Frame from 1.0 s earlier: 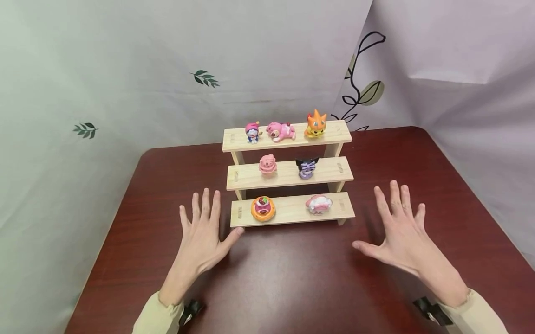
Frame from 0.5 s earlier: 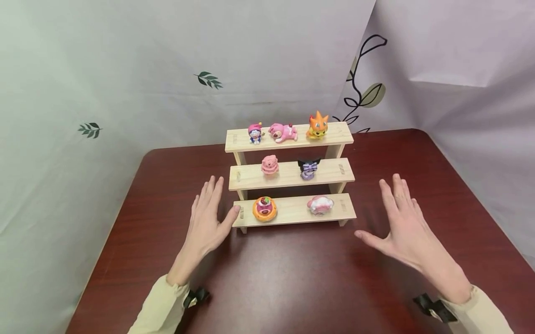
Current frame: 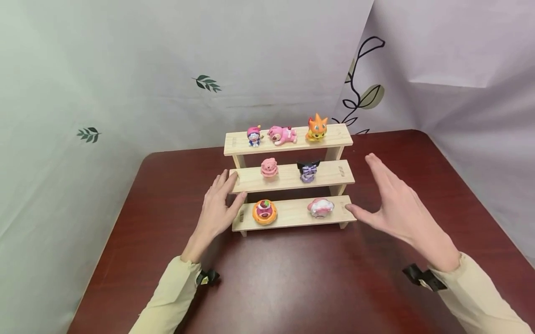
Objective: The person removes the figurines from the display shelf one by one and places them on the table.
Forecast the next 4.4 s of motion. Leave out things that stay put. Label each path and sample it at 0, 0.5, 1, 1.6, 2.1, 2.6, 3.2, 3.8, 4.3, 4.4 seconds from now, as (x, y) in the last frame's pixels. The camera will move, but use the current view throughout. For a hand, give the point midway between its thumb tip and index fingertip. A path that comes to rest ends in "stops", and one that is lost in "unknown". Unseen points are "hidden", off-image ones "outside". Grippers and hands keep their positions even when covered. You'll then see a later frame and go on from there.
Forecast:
orange dragon figurine: (317, 129) (317, 129) (317, 129) (317, 129) (317, 129) (317, 129) (320, 131) (318, 148) (312, 169) (310, 174)
right hand: (356, 182) (352, 157) (333, 137) (320, 128) (314, 127) (313, 125) (318, 128) (315, 145) (310, 167) (306, 174)

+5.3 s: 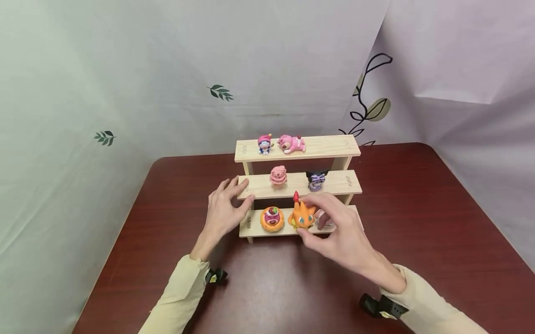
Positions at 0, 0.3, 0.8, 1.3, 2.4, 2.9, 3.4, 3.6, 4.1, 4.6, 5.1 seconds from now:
orange dragon figurine: (302, 216) (294, 226) (287, 236) (279, 247) (263, 270) (257, 272) (255, 274) (254, 275) stops
right hand: (298, 218) (288, 228) (281, 240) (273, 251) (254, 275) (249, 277) (246, 279) (246, 282) stops

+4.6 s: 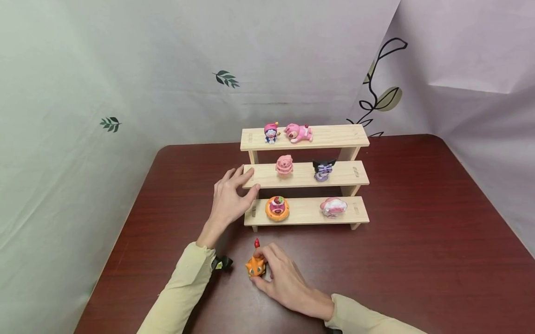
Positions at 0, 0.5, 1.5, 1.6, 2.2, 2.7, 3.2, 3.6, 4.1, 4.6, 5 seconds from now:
right hand: (248, 273) (248, 273) (270, 255) (273, 251) (312, 203) (330, 159) (326, 144) (321, 140) (316, 135) (309, 133) (305, 134)

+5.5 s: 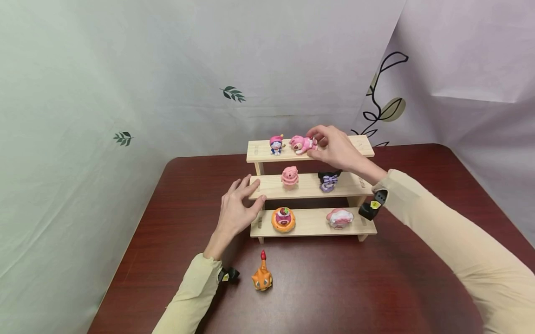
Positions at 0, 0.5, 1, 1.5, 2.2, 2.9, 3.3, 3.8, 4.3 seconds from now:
lying pink bear figurine: (304, 145) (305, 144) (304, 145) (306, 143) (309, 145) (311, 150) (315, 153) (314, 164) (317, 178)
right hand: (306, 144) (305, 144) (305, 145) (308, 145) (311, 147) (314, 151) (318, 154) (317, 166) (320, 179)

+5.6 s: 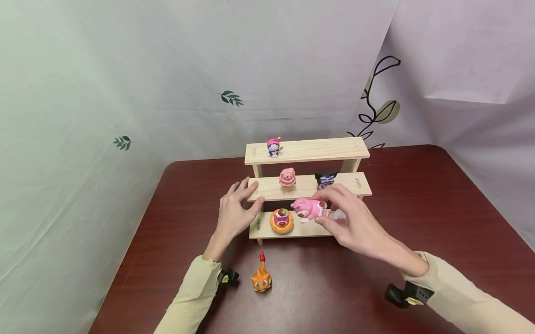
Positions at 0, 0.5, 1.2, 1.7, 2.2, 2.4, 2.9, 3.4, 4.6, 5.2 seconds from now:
lying pink bear figurine: (309, 209) (308, 220) (306, 237) (300, 248) (297, 254) (296, 257) (294, 262) (293, 266) (289, 273) (288, 275)
right hand: (311, 212) (310, 223) (305, 240) (300, 252) (296, 259) (295, 260) (294, 264) (291, 270) (287, 277) (287, 280)

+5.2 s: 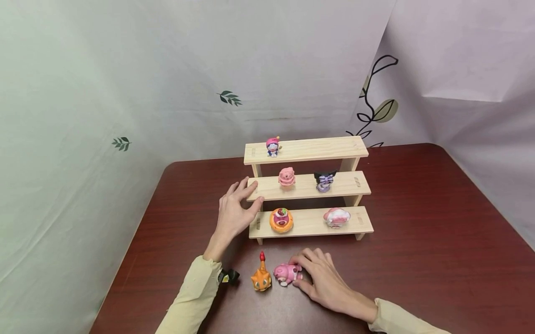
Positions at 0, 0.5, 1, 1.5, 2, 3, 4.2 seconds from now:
right hand: (287, 279) (288, 280) (291, 281) (295, 266) (302, 232) (307, 175) (292, 147)

